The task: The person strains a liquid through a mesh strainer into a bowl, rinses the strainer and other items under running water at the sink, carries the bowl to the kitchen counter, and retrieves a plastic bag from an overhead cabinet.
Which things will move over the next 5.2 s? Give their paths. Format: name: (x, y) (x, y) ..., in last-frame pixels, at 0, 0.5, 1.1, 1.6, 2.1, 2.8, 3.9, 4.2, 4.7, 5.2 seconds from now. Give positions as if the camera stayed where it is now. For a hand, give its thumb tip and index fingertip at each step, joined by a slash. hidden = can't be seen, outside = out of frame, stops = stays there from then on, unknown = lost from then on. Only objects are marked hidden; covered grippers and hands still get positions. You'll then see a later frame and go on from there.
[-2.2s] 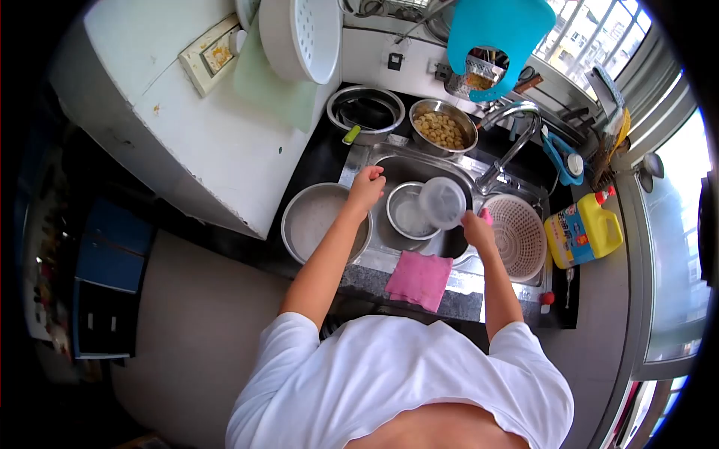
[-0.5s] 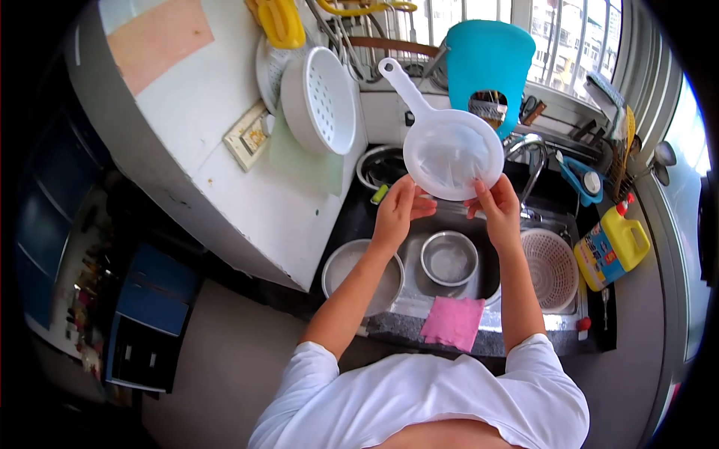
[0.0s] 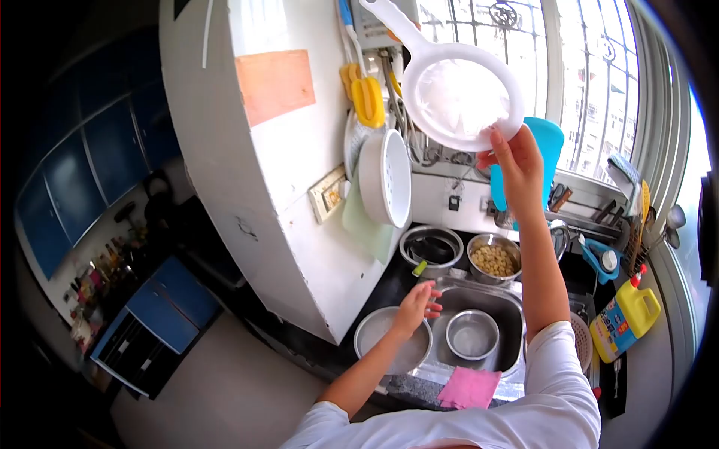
white plastic mesh strainer: (461, 95) outside outside outside (246, 37) hidden hidden hidden hidden hidden
floppy black sheet: (430, 248) (430, 248) (430, 248) (430, 248) (430, 248) (443, 247) (500, 294) (498, 299) (496, 304) (487, 314)
left hand: (427, 287)/(433, 284) (440, 295)/(448, 296) (446, 302)/(455, 303) (451, 303)/(460, 304) (462, 306)/(469, 308) (438, 252)/(441, 242) (499, 290)/(497, 289) (497, 288)/(495, 289) (494, 288)/(492, 287) (489, 303)/(484, 297)
right hand: (496, 132)/(493, 126) outside outside (359, 16)/outside (406, 144)/(392, 126) (504, 344)/(501, 341) (557, 294)/(556, 291) (558, 294)/(555, 291) (549, 293)/(551, 286) (492, 304)/(500, 304)

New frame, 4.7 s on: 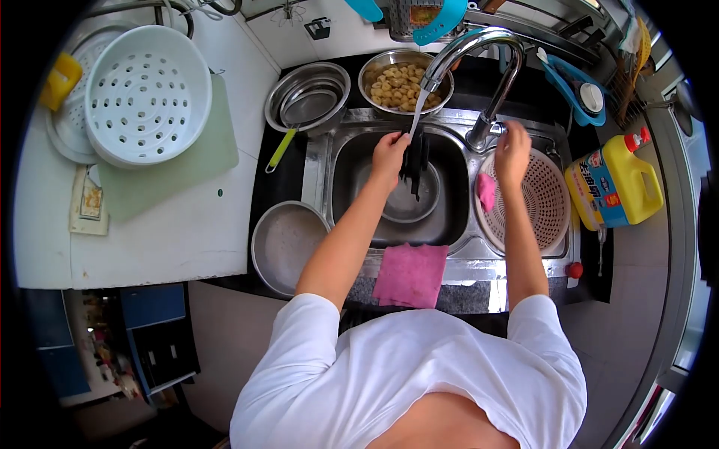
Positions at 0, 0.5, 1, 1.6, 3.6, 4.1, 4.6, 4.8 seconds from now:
wide shallow metal bowl: (286, 245) (286, 245) (286, 245) (286, 245) (286, 245) (291, 249) (286, 262) (272, 295)
floppy black sheet: (416, 159) (407, 174) (411, 169) (412, 171) (400, 191) stops
left hand: (406, 136)/(406, 134) (406, 157)/(398, 147) (407, 148)/(402, 144) (401, 138)/(401, 135) (410, 243)/(430, 227) (291, 302)/(294, 300) (274, 293)/(274, 296) (267, 320)/(268, 321)
right hand: (499, 137)/(501, 127) (410, 161)/(422, 157) (410, 162)/(422, 159) (419, 164)/(428, 161) (482, 173)/(470, 161) (318, 215)/(318, 205) (306, 214)/(310, 209) (287, 246)/(296, 244)

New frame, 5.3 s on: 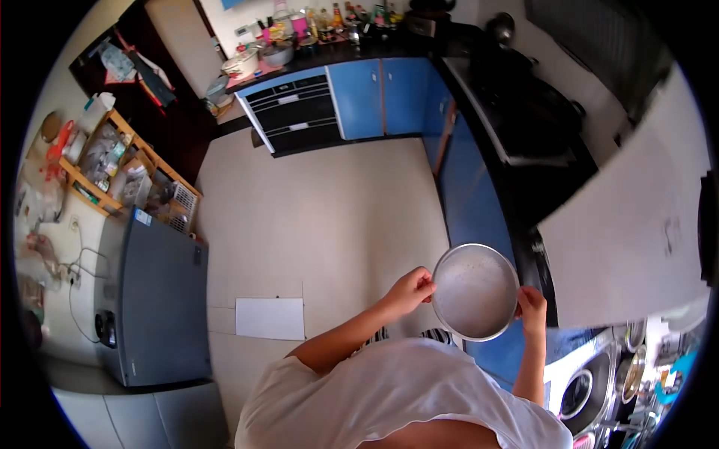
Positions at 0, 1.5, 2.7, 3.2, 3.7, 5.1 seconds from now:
wide shallow metal bowl: (475, 292) (322, 53) (315, 38) stops
translucent plastic bag: hidden hidden outside outside outside (261, 31)
left hand: (436, 286)/(433, 286) (304, 56)/(302, 57) (291, 46)/(293, 47) (284, 43)/(286, 43) (278, 38)/(279, 38) (257, 25)/(260, 27)
right hand: (520, 291)/(517, 293) (338, 41)/(339, 44) outside outside outside (279, 28)/(279, 27)

